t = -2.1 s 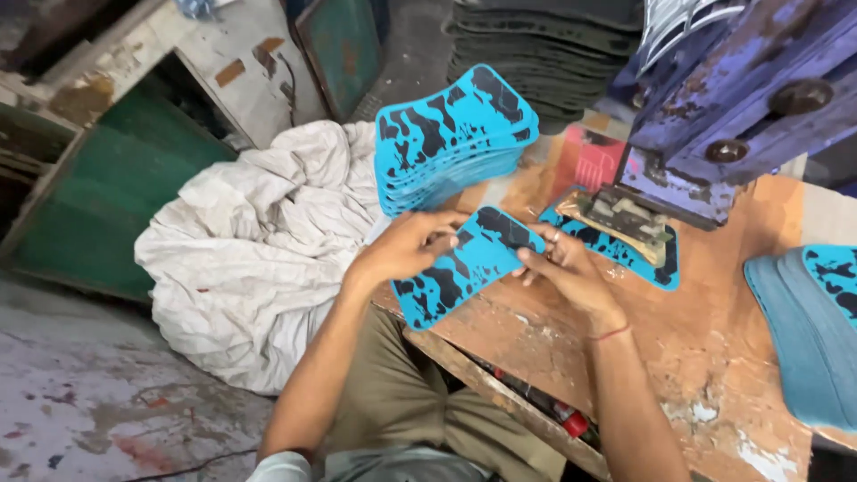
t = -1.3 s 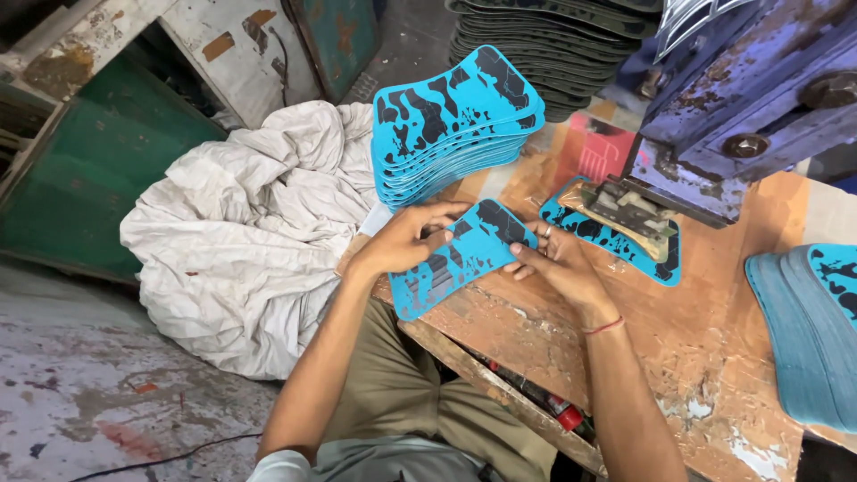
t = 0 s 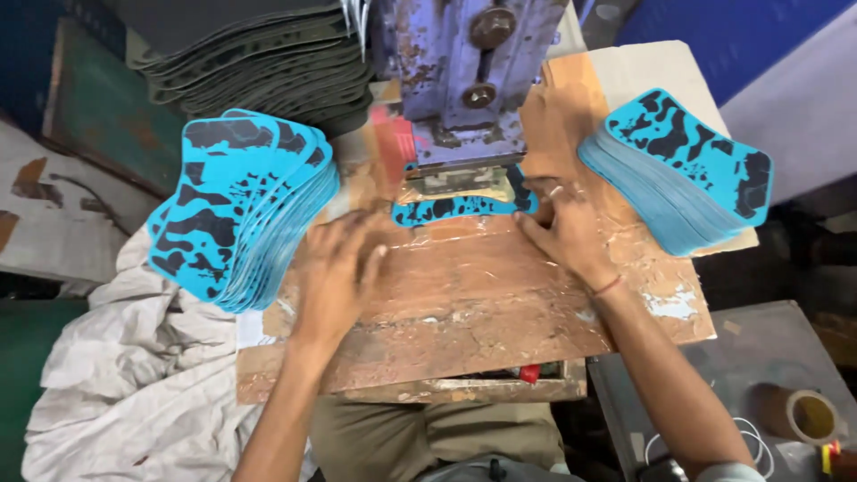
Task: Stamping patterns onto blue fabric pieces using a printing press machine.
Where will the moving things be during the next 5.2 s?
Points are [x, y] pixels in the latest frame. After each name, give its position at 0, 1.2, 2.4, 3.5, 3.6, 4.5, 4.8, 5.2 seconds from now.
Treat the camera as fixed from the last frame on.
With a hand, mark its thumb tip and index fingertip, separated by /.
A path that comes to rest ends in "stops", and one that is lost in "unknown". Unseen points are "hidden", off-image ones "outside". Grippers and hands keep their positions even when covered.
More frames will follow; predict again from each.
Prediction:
left hand: [380, 249]/[376, 214] [400, 255]/[405, 227] [460, 218]/[466, 219] [456, 322]/[437, 306] [458, 321]/[439, 307] [459, 327]/[437, 309] [470, 305]/[447, 283] [489, 281]/[472, 242]
right hand: [519, 217]/[527, 184] [517, 216]/[529, 185] [526, 209]/[536, 184] [499, 222]/[507, 226] [490, 226]/[494, 226] [472, 219]/[481, 217] [485, 243]/[481, 220] [497, 256]/[500, 230]

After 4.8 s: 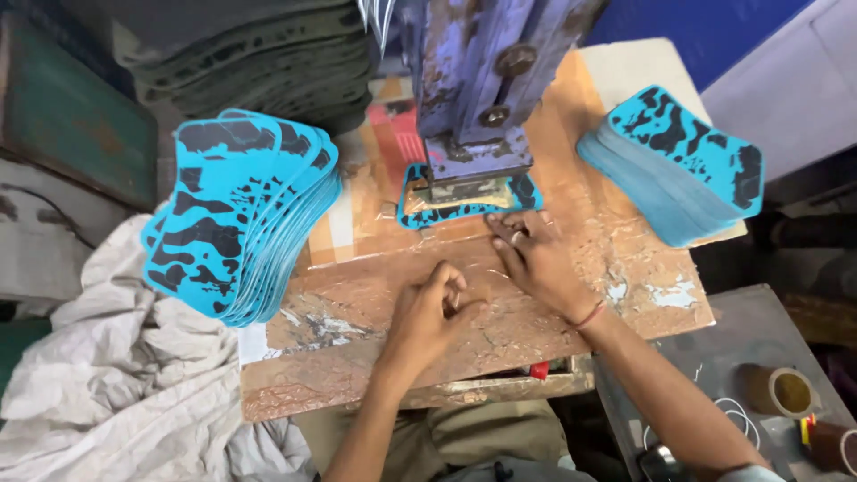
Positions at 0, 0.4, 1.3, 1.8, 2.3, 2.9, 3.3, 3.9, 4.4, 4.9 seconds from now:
blue and black patterned fabric piece: [470, 204] [470, 204] [462, 202] [466, 203] [466, 203] [470, 204] [470, 204] [470, 204] [473, 194] [445, 251]
blue and black patterned fabric piece: [687, 147] [687, 147] [687, 147] [687, 147] [687, 147] [687, 147] [687, 147] [512, 290] [506, 286] [508, 295]
left hand: [484, 308]/[460, 286] [499, 282]/[481, 243] [472, 221]/[465, 212] [472, 219]/[457, 220] [489, 251]/[476, 214] [507, 345]/[495, 299] [380, 318]/[370, 298] [380, 312]/[366, 290] [407, 216]/[393, 190] [387, 292]/[386, 270]
right hand: [495, 244]/[490, 221] [505, 257]/[506, 231] [499, 219]/[508, 201] [493, 219]/[506, 196] [499, 252]/[497, 214] [509, 299]/[507, 261] [624, 248]/[654, 209] [486, 338]/[502, 276] [504, 303]/[504, 268] [551, 65]/[546, 99]

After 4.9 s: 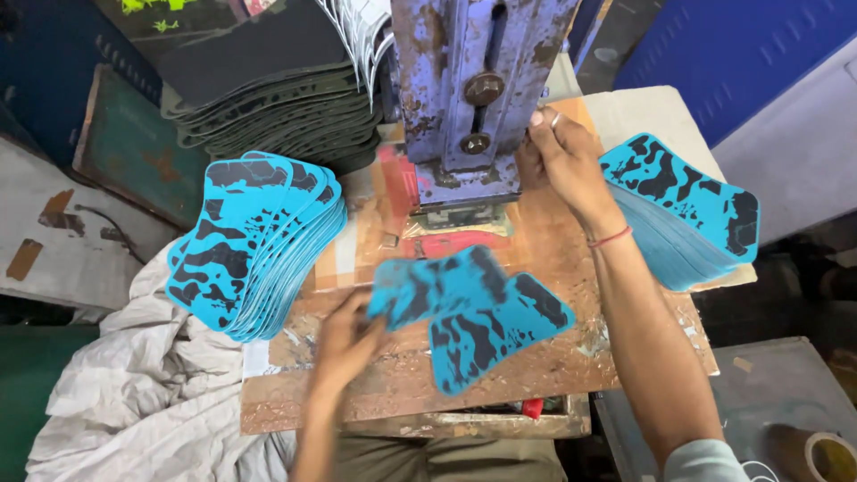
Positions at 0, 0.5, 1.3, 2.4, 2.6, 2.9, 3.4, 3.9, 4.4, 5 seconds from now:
blue and black patterned fabric piece: [438, 285] [401, 324] [393, 317] [390, 312] [386, 312] [386, 312] [337, 307] [376, 289] [365, 275] [354, 276]
left hand: [384, 321]/[385, 300] [358, 345]/[360, 332] [348, 339]/[351, 321] [346, 335]/[347, 318] [344, 335]/[345, 316] [343, 335]/[344, 316] [362, 361]/[325, 331] [394, 308]/[398, 291] [375, 287]/[372, 267] [374, 290]/[363, 268]
right hand: [535, 116]/[534, 146] [536, 119]/[538, 151] [543, 123]/[535, 162] [490, 363]/[490, 344] stops

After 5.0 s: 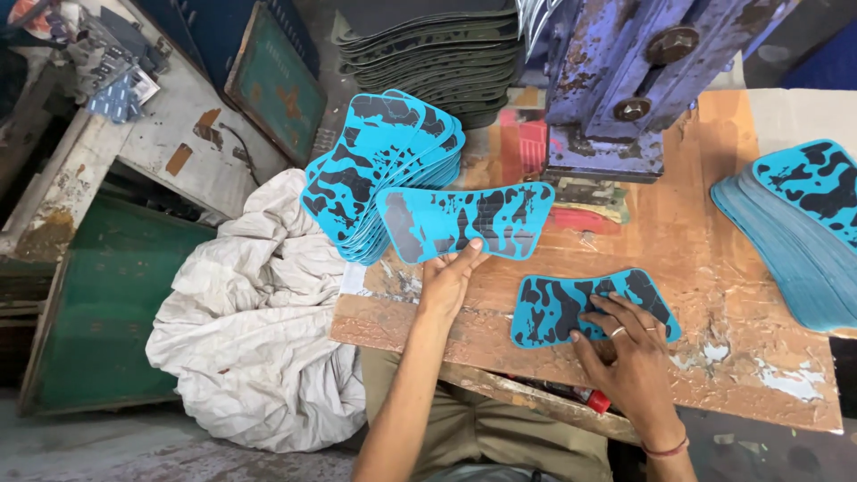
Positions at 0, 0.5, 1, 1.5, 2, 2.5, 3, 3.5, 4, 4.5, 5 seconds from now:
blue and black patterned fabric piece: [465, 222] [355, 220] [369, 148] [380, 162] stops
blue and black patterned fabric piece: [593, 309] [587, 277] [578, 210] [581, 216] [581, 216] [581, 216] [581, 216] [584, 210] [441, 290] [442, 278] [443, 277]
blue and black patterned fabric piece: [814, 190] [814, 190] [814, 190] [814, 190] [814, 190] [845, 234] [609, 296] [601, 298] [591, 235] [576, 211] [575, 213]
left hand: [476, 243]/[469, 220] [365, 226]/[346, 200] [393, 168]/[330, 89] [412, 200]/[409, 138] [470, 279]/[463, 257] [468, 277]/[462, 258] [462, 263]/[449, 236] [521, 213]/[520, 195] [398, 309]/[405, 299] [401, 296]/[404, 287] [402, 294]/[405, 286]
right hand: [576, 336]/[587, 320] [520, 350]/[540, 288] [502, 262]/[525, 212] [541, 345]/[554, 295] [555, 367]/[567, 324] [797, 267]/[794, 225] [559, 325]/[585, 287] [558, 326]/[580, 286] [520, 304]/[540, 247] [515, 279]/[531, 230] [544, 356]/[556, 312]

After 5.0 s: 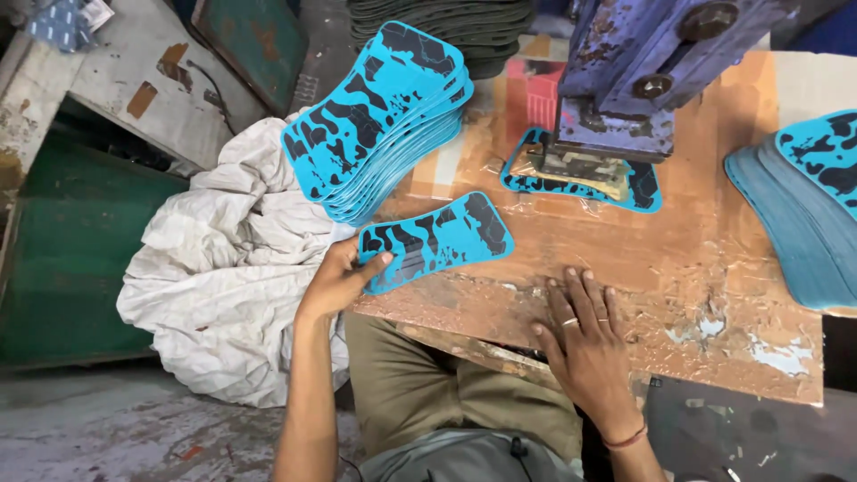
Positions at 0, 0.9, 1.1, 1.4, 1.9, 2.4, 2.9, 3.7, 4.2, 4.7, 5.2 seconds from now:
blue and black patterned fabric piece: [434, 242] [360, 113] stops
blue and black patterned fabric piece: [580, 181] [580, 181] [580, 181] [579, 174] [582, 193] [431, 248] [436, 251] [432, 251] [445, 212] [496, 232] [493, 232]
blue and black patterned fabric piece: [825, 161] [592, 282] [578, 267] [579, 266] [596, 275] [583, 177] stops
blue and black patterned fabric piece: hidden [856, 151] [856, 151] [856, 151] [856, 151] [856, 151] [856, 151] [803, 165] [657, 296] stops
left hand: [390, 258]/[393, 251] [297, 133]/[228, 82] [421, 206]/[400, 161] [507, 187]/[483, 148] [525, 204]/[527, 175] [398, 267]/[400, 269] [396, 266]/[398, 274] [393, 267]/[394, 274] [463, 278]/[454, 260] [464, 250]/[466, 237] [465, 253]/[463, 233]
right hand: [536, 327]/[551, 283] [569, 310]/[596, 276] [556, 292]/[582, 263] [562, 293]/[583, 263] [508, 343]/[535, 287] [500, 224]/[527, 171] [523, 299]/[540, 249] [832, 242]/[828, 212] [530, 332]/[543, 280] [584, 245]/[580, 226] [578, 237]/[571, 226]

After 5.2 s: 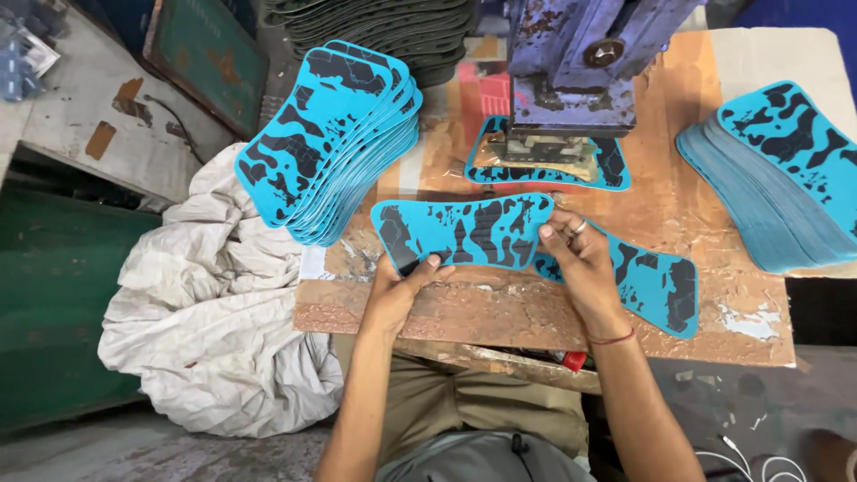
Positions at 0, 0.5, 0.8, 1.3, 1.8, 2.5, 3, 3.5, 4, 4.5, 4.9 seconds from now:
blue and black patterned fabric piece: [463, 233] [464, 233] [463, 235] [463, 237] [295, 120] [313, 125] [313, 125] [313, 125] [313, 125] [313, 125] hidden
blue and black patterned fabric piece: [548, 163] [548, 163] [548, 163] [548, 163] [548, 163] [546, 164] [419, 284] [432, 274] [427, 272] [368, 245] [314, 114]
blue and black patterned fabric piece: [625, 276] [625, 276] [625, 276] [625, 276] [611, 270] [615, 264] [586, 252] [542, 169] stops
blue and black patterned fabric piece: [795, 150] [795, 150] [795, 150] [795, 150] [795, 150] [795, 150] [795, 150] [795, 150] [795, 150] [795, 150] [722, 197]
left hand: [437, 257]/[434, 237] [437, 263]/[430, 239] [438, 269]/[433, 247] [437, 268]/[434, 247] [277, 67]/[275, 55] [475, 173]/[472, 148] [350, 319]/[352, 312] [387, 290]/[390, 293] [383, 287]/[386, 286] [311, 282]/[287, 301] [263, 177]/[210, 148]
right hand: [544, 229]/[537, 218] [544, 231]/[539, 221] [543, 231]/[537, 221] [544, 235]/[538, 226] [569, 281]/[577, 260] [574, 282]/[579, 262] [508, 334]/[531, 269] [467, 231]/[486, 180] [523, 319]/[535, 272] [685, 246]/[742, 208] [652, 282]/[657, 238]

